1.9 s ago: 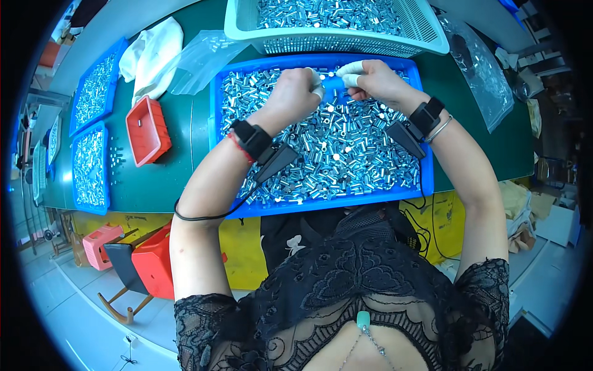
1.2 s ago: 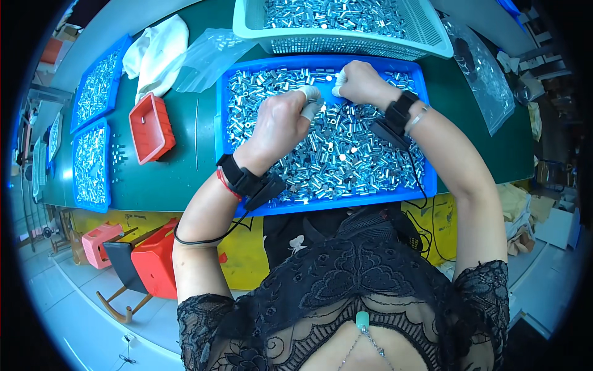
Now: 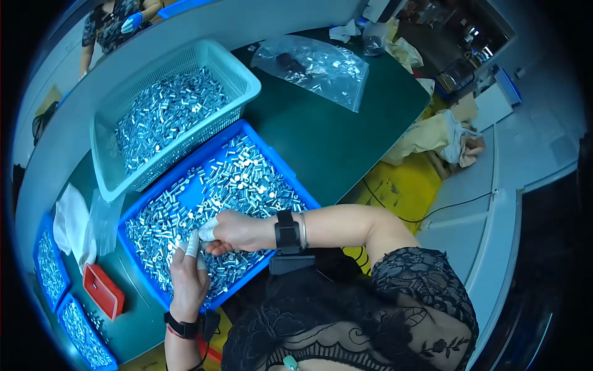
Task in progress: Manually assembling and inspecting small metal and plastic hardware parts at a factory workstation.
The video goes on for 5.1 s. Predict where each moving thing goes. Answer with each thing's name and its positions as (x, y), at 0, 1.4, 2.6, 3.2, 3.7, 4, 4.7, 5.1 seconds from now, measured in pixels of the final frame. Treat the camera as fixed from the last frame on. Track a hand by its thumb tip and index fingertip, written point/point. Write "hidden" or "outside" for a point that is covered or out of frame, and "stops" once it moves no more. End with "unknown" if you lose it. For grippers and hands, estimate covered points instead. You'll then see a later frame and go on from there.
bunch of small silver metal sleeves: (201, 243) (226, 274) (231, 279) (231, 283) (231, 281) (229, 280) (229, 285) (231, 287)
left hand: (196, 256)/(198, 232) (226, 283)/(219, 274) (232, 288)/(224, 280) (235, 291)/(226, 282) (233, 290)/(225, 284) (230, 285)/(222, 279) (230, 289)/(222, 284) (230, 292)/(220, 287)
right hand: (202, 233)/(198, 239) (239, 280)/(225, 269) (242, 286)/(227, 269) (239, 288)/(226, 272) (239, 286)/(225, 271) (238, 286)/(225, 271) (239, 291)/(226, 275) (242, 290)/(226, 275)

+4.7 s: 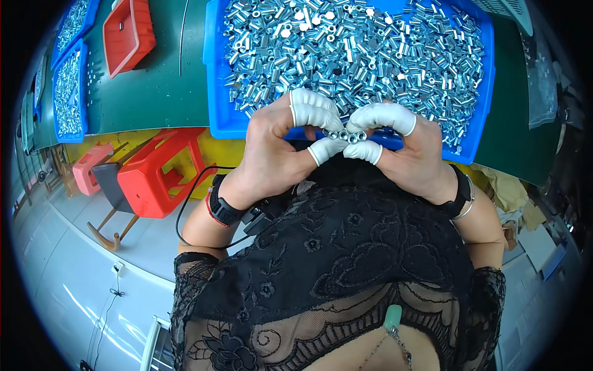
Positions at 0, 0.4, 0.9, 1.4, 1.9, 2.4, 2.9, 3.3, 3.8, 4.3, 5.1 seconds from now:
bunch of small silver metal sleeves: (346, 136) (346, 142) (341, 135) (352, 110) hidden hidden hidden hidden hidden hidden hidden
left hand: (339, 140)/(338, 127) (337, 145)/(339, 132) (333, 142)/(333, 131) (345, 119)/(350, 103) (349, 88)/(356, 53) (364, 57)/(368, 33) (397, 8)/outside (397, 1)/outside (394, 5)/outside outside (406, 18)/(400, 15)
right hand: (349, 153)/(358, 123) (352, 156)/(356, 123) (350, 151)/(348, 113) (368, 94)/(343, 90) unknown

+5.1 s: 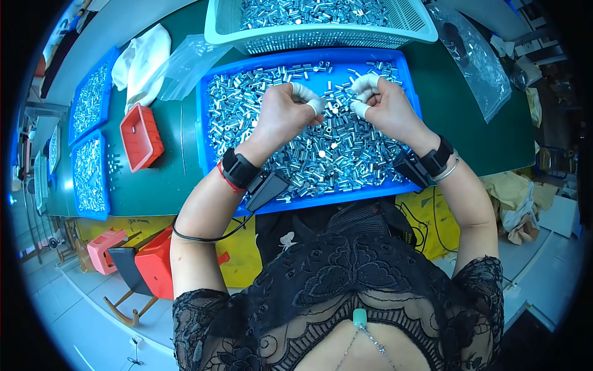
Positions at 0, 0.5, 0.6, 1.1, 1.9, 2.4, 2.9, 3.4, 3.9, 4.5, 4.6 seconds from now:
bunch of small silver metal sleeves: hidden hidden hidden hidden hidden hidden hidden hidden (313, 153) (307, 178) (307, 181)
left hand: (322, 99)/(320, 97) (330, 88)/(329, 82) (330, 90)/(329, 85) (328, 95)/(325, 86) (314, 86)/(313, 82) (314, 86)/(315, 84) (325, 82)/(328, 83) (321, 95)/(327, 89) (310, 162)/(313, 147) (303, 185)/(303, 173) (303, 188)/(304, 176)
right hand: (355, 106)/(347, 95) (359, 83)/(356, 76) (358, 89)/(357, 82) (358, 92)/(359, 83) (345, 82)/(339, 81) (341, 86)/(341, 85) (356, 76)/(351, 68) (352, 101)/(346, 93) (322, 160)/(316, 147) (320, 183)/(313, 169) (320, 187)/(313, 174)

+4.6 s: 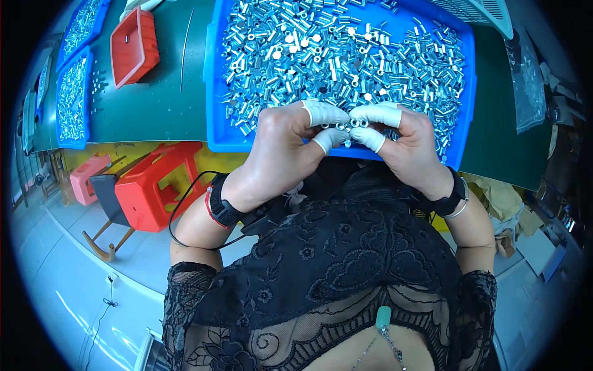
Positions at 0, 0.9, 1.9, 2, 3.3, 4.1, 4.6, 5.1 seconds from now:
bunch of small silver metal sleeves: (347, 125) (338, 147) (339, 150) (339, 150) (336, 148) (342, 146) (342, 153) (341, 148)
left hand: (340, 132)/(344, 118) (328, 153)/(335, 143) (328, 155)/(334, 142) (328, 155)/(333, 143) (328, 155)/(334, 142) (322, 152)/(331, 142) (328, 158)/(336, 150) (327, 151)/(337, 144)
right hand: (360, 136)/(356, 118) (347, 158)/(349, 140) (348, 163)/(350, 141) (347, 163)/(350, 141) (348, 159)/(352, 141) (349, 154)/(350, 136) (350, 160)/(352, 142) (351, 157)/(349, 137)

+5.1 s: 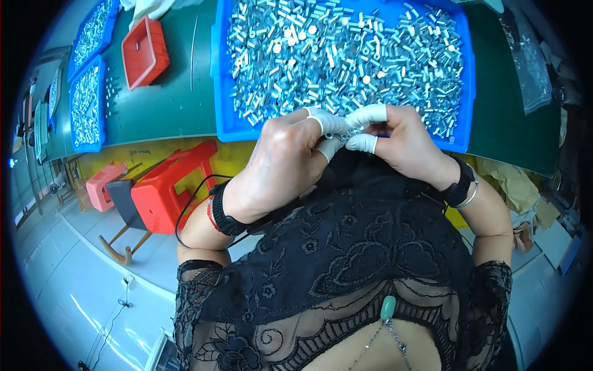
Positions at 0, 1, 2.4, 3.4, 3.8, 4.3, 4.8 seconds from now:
thin metal rod: (193, 53) (193, 53) (169, 80) (234, 83) (221, 75) (202, 75) (263, 1)
single small silver metal sleeve: hidden hidden (186, 138) (195, 134) (192, 124) (187, 105) (169, 90)
left hand: (328, 138)/(336, 130) (229, 98)/(216, 97) (168, 136)/(178, 124) (177, 131)/(188, 121) (177, 118)/(190, 110) (173, 97)/(183, 95) (175, 81)/(176, 79)
right hand: (353, 144)/(349, 125) outside (148, 112)/(155, 118) (205, 134)/(185, 128) (196, 119)/(183, 115) (174, 93)/(172, 93) (218, 42)/(212, 48)

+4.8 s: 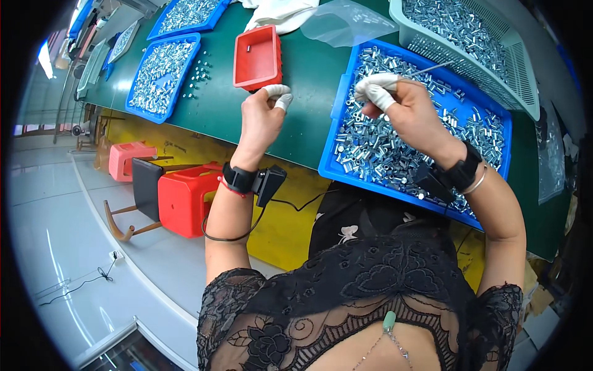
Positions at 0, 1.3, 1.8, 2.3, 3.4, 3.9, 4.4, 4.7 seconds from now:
thin metal rod: (408, 75) (408, 121) (378, 157) (372, 88) (392, 122) (366, 151) (352, 163) (328, 122)
single small silver metal sleeve: (275, 100) (329, 125) (327, 140) (319, 132) (305, 151) (309, 176) (305, 180) (297, 167)
left hand: (286, 96)/(285, 94) (315, 121)/(327, 115) (315, 127)/(325, 124) (312, 126)/(314, 121) (296, 148)/(301, 142) (298, 178)/(306, 168) (294, 182)/(302, 172) (290, 171)/(296, 161)
right hand: (368, 89)/(356, 90) (368, 126)/(356, 117) (350, 137)/(337, 129) (339, 112)/(327, 115) (364, 134)/(353, 131) (349, 166)/(339, 162) (335, 176)/(326, 174) (319, 125)/(318, 130)

